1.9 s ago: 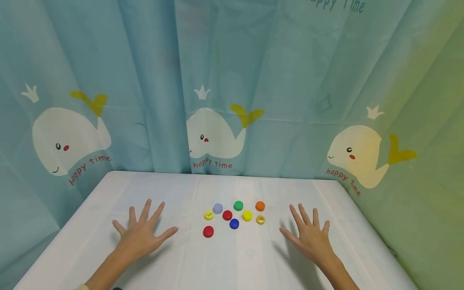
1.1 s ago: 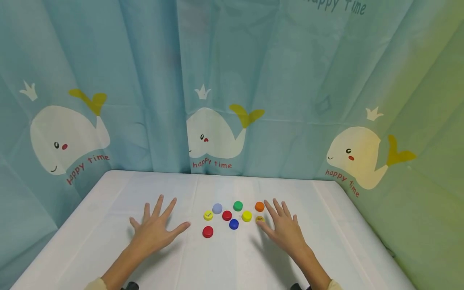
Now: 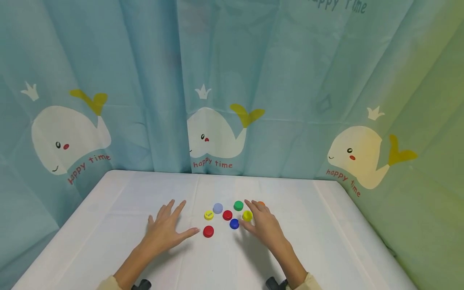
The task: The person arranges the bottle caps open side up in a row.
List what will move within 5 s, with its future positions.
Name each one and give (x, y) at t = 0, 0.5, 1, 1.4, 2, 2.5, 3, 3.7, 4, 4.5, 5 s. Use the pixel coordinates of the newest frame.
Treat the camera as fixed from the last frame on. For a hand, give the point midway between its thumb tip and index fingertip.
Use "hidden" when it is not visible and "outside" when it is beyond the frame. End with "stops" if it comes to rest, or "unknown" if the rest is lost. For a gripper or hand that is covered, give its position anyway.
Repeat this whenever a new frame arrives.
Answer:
left hand: (190, 216) (194, 217) (195, 220) (198, 216) (200, 220) (201, 229) (204, 230) stops
right hand: (243, 213) (236, 214) (231, 214) (226, 212) (220, 219) (218, 228) (213, 231) (210, 233) stops

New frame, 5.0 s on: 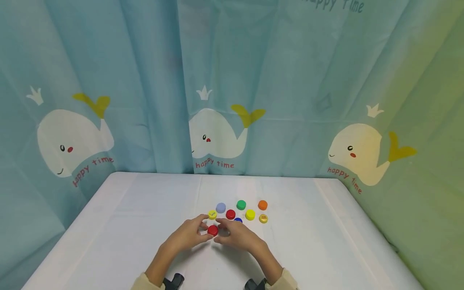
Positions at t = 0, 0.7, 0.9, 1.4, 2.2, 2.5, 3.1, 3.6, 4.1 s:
red bottle cap: (212, 230) (212, 230) (212, 230) (212, 230) (213, 231) (212, 231) (213, 230) (215, 224) (217, 219)
left hand: (211, 230) (210, 231) (210, 230) (210, 232) (210, 232) (212, 231) (214, 229) (215, 222) (215, 217)
right hand: (213, 233) (213, 233) (213, 233) (213, 234) (213, 233) (212, 233) (214, 232) (216, 225) (219, 221)

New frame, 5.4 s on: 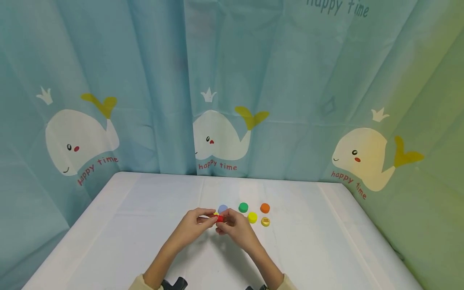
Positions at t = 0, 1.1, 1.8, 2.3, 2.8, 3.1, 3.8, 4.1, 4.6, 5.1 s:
red bottle cap: (220, 219) (213, 222) (213, 229) (210, 237) (208, 244) (208, 247) stops
left hand: (216, 215) (213, 220) (213, 231) (209, 240) (207, 248) (207, 252) (207, 251) (206, 243) (204, 240) (200, 238)
right hand: (216, 223) (212, 226) (212, 232) (212, 241) (210, 249) (210, 251) (209, 252) (210, 249) (216, 240) (217, 230)

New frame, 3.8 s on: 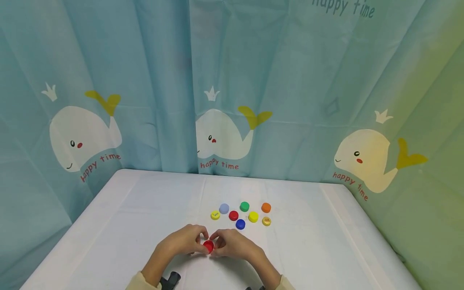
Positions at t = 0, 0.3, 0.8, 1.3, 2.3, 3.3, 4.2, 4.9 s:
left hand: (208, 249) (207, 241) (206, 239) (201, 236) (209, 215) (211, 215) (210, 218) (213, 218)
right hand: (210, 250) (211, 248) (217, 239) (218, 229) (218, 218) (216, 220) (215, 220) (217, 217)

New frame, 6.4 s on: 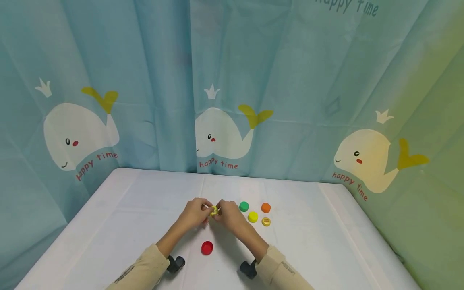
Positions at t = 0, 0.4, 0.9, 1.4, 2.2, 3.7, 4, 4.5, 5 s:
yellow printed bottle cap: (215, 211) (215, 205) (223, 208) (225, 215) (224, 225) (220, 248) stops
left hand: (213, 210) (213, 204) (221, 208) (222, 214) (222, 230) (219, 249) (220, 249) (221, 246) (221, 218)
right hand: (214, 214) (215, 207) (223, 211) (225, 217) (226, 233) (223, 253) (223, 253) (226, 246) (232, 221)

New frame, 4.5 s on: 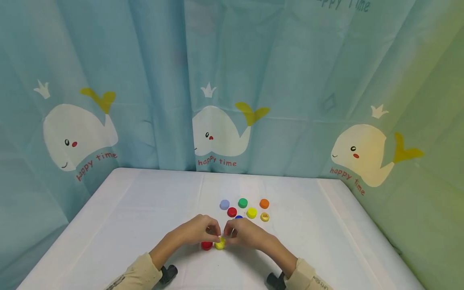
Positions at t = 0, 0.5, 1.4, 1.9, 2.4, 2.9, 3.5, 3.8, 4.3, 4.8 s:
left hand: (220, 241) (220, 214) (220, 203) (221, 203) (222, 205) (221, 201) (222, 201) (223, 202) (225, 208) (227, 207)
right hand: (225, 242) (231, 217) (227, 204) (225, 205) (225, 206) (223, 203) (223, 204) (223, 204) (227, 210) (229, 210)

